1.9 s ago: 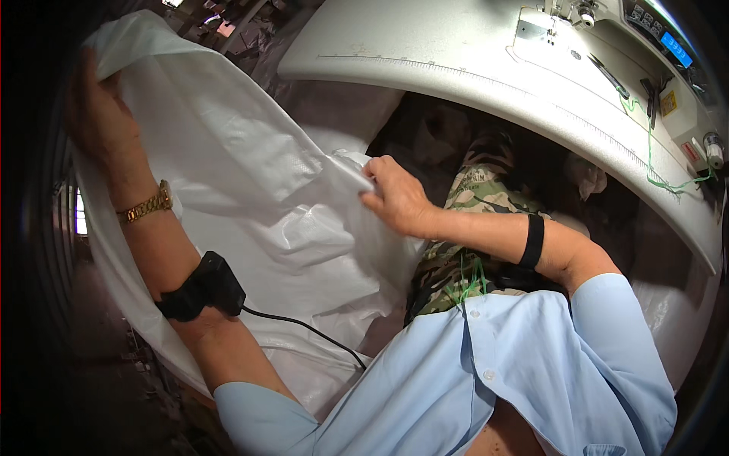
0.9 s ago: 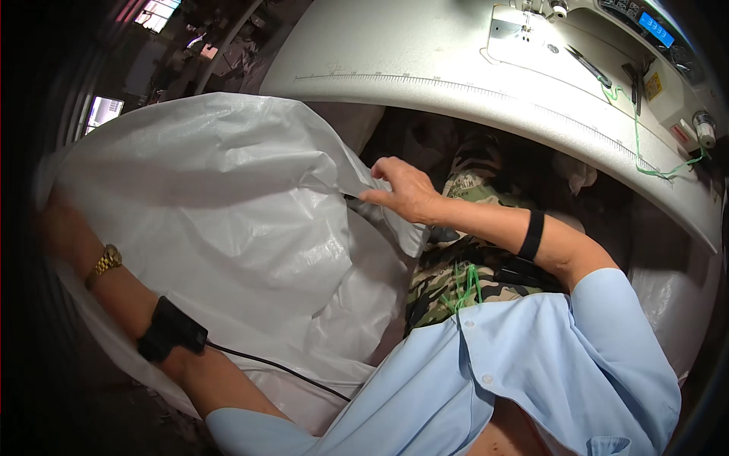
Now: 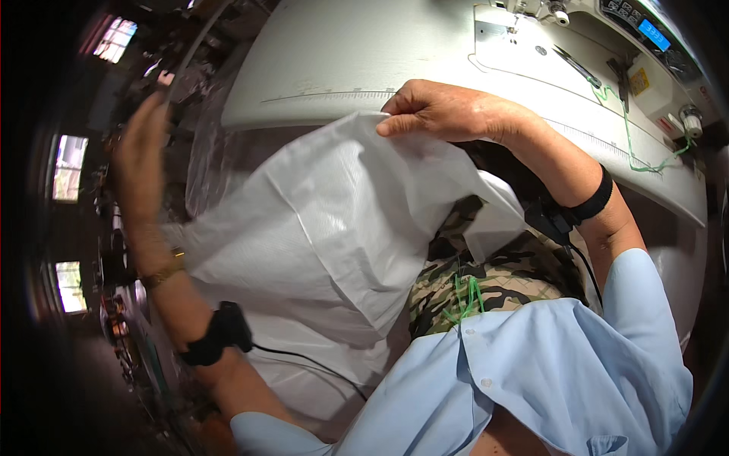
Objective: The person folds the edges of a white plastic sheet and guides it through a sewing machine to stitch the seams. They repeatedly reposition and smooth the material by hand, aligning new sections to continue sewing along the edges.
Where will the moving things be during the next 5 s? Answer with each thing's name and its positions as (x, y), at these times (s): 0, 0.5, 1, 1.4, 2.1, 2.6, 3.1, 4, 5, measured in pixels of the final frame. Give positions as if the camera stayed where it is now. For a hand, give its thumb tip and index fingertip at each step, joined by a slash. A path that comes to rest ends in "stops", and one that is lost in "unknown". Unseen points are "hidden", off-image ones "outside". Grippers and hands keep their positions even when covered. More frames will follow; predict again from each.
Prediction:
large white plastic sheet: (313, 245) (361, 228) (345, 250) (448, 197) (554, 258) (539, 206) (535, 206) (532, 209) (540, 224)
white woven plastic panel: (672, 262) (672, 262) (672, 262) (672, 262) (672, 262) (672, 262) (677, 313) (683, 317) (628, 312)
left hand: (164, 132)/(157, 107) (414, 108)/(408, 106) (210, 157)/(211, 147) (235, 20)/(237, 16) (559, 200)/(593, 179) (565, 236)/(573, 231) (562, 236)/(568, 233) (567, 250)/(561, 238) (571, 253)/(568, 244)
right hand: (366, 128)/(390, 134) (422, 111)/(428, 111) (468, 186)/(461, 165) (600, 219)/(589, 211) (573, 230)/(582, 233) (626, 248)/(641, 244) (640, 289)/(654, 279) (616, 253)/(612, 258) (628, 372)/(617, 382)

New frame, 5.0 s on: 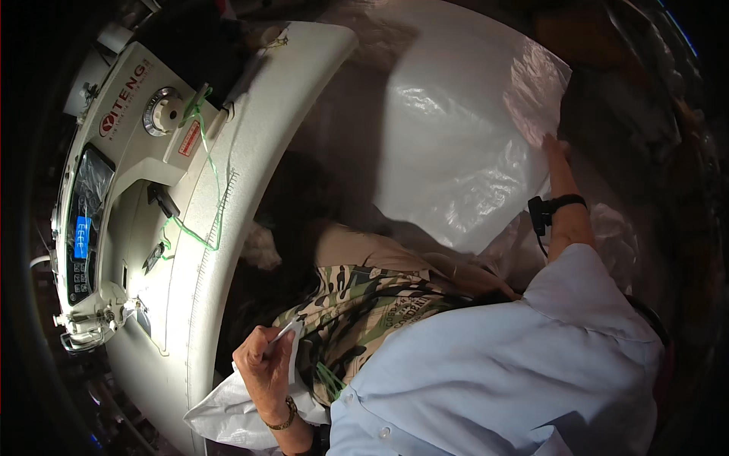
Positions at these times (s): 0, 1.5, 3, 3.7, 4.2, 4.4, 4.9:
large white plastic sheet: (233, 414) (231, 427) outside outside outside outside outside
white woven plastic panel: (461, 137) (232, 293) outside outside (178, 435) (167, 432) (169, 436)
left hand: (292, 332)/(278, 342) (248, 304)/(231, 273) outside/(303, 455) outside (180, 425)/(205, 430) (184, 413)/(206, 418) outside
right hand: (539, 132)/(548, 144) (372, 431)/(387, 417) outside (182, 407)/(174, 393) (167, 322)/(166, 308) (148, 322)/(149, 316) (119, 298)/(122, 296)

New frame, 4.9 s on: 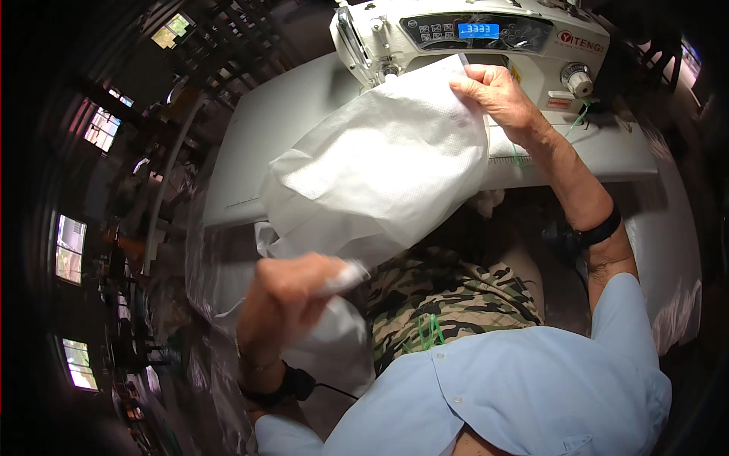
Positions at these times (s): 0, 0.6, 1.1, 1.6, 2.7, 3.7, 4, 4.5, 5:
large white plastic sheet: (336, 342) (319, 296) (317, 296) (323, 294) (320, 295) (362, 251) (350, 258) (342, 251) (307, 264)
white woven plastic panel: (382, 171) (331, 222) (324, 229) (327, 230) (315, 227) (432, 234) (402, 236) (394, 193) (389, 205)
left hand: (339, 289)/(344, 274) (464, 206)/(465, 187) (458, 209)/(441, 174) (477, 217)/(457, 187) (450, 207)/(446, 181) (339, 173)/(323, 150) (325, 152)/(313, 161) (312, 142)/(298, 145) (287, 131)/(290, 118)
right hand: (448, 83)/(435, 84) (459, 185)/(451, 197) (463, 202)/(466, 211) (467, 214)/(461, 213) (463, 190)/(458, 197) (409, 148)/(414, 137) (391, 161)/(403, 131) (360, 228)/(359, 235) (341, 298)/(341, 282)

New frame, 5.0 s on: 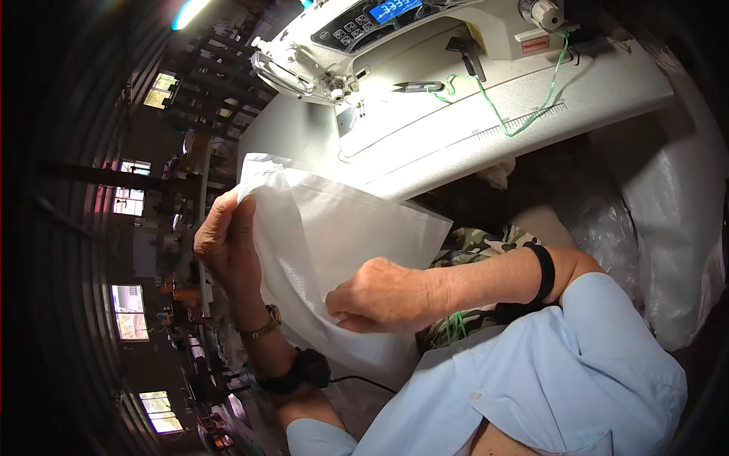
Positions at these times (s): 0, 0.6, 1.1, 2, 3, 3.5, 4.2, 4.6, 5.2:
large white plastic sheet: (302, 302) (301, 301) (315, 318) (342, 284) (348, 276) (358, 262) (362, 268) (362, 265) (357, 269)
white woven plastic panel: (364, 228) (351, 219) (357, 220) (317, 182) (341, 178) (407, 195) (409, 201) (411, 202) (365, 179)
left hand: (247, 198)/(246, 185) (239, 190)/(245, 185) (241, 181)/(243, 177) (247, 194)/(252, 186) (254, 192)/(261, 187) (281, 178)/(289, 175) (282, 181)/(294, 178) (282, 187)/(290, 179) (270, 189)/(273, 184)
right hand: (347, 320)/(345, 305) (321, 324)/(299, 316) (326, 317)/(323, 324) (337, 247)/(325, 236) (402, 239)/(404, 235) (453, 205)/(460, 201) (427, 256)/(431, 278) (410, 283)/(391, 290) (418, 221)/(435, 228)

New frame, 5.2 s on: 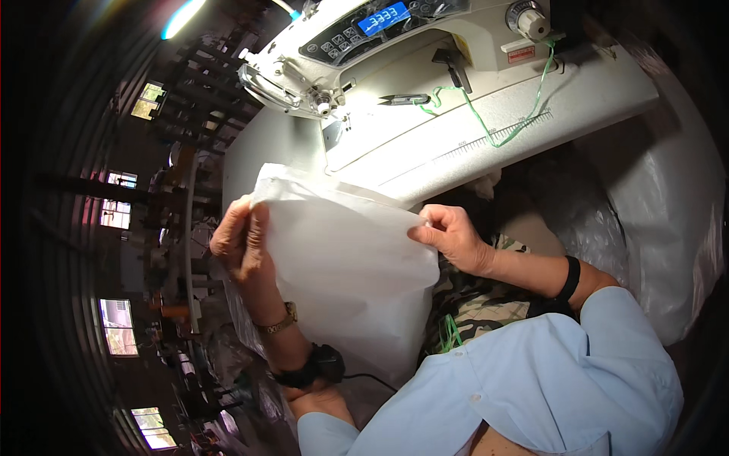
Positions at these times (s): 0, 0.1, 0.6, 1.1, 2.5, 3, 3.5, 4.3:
large white plastic sheet: (347, 285) (347, 285) (353, 310) (352, 305) (364, 314) (372, 308) (374, 301) (348, 279)
white woven plastic panel: (353, 194) (358, 199) (333, 231) (328, 224) (277, 277) (290, 270) (295, 264) (271, 254)
left hand: (258, 206)/(260, 200) (261, 212)/(259, 204) (283, 250)/(273, 250) (289, 249)/(286, 245) (362, 205)/(346, 208) (355, 190)/(363, 212) (353, 182)/(357, 208) (321, 150)/(332, 160)
right hand: (407, 234)/(423, 241) (410, 243)/(429, 234) (373, 276)/(371, 223) (365, 268)/(376, 255) (370, 191)/(373, 198) (381, 212)/(374, 190) (382, 212)/(361, 178) (337, 163)/(339, 182)

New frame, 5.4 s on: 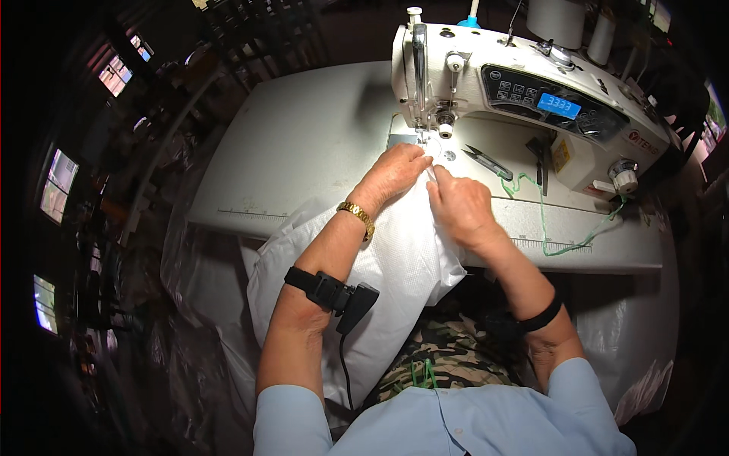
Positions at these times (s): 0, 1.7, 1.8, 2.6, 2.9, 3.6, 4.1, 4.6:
large white plastic sheet: (382, 279) (371, 270) (372, 270) (370, 267) (372, 261) (375, 261) (375, 273) (375, 267)
left hand: (430, 159)/(419, 171) (412, 202)/(414, 169) (413, 202)/(414, 169) (413, 193)/(417, 166) (415, 186)/(417, 166) (414, 182)/(417, 162) (408, 195)/(416, 174) (407, 186)/(414, 169)
right hand: (439, 188)/(440, 174) (418, 180)/(419, 165) (419, 179)/(419, 165) (420, 177)/(426, 170) (426, 174)/(428, 170) (440, 130)/(432, 143) (438, 127)/(437, 143) (448, 157)/(446, 160)

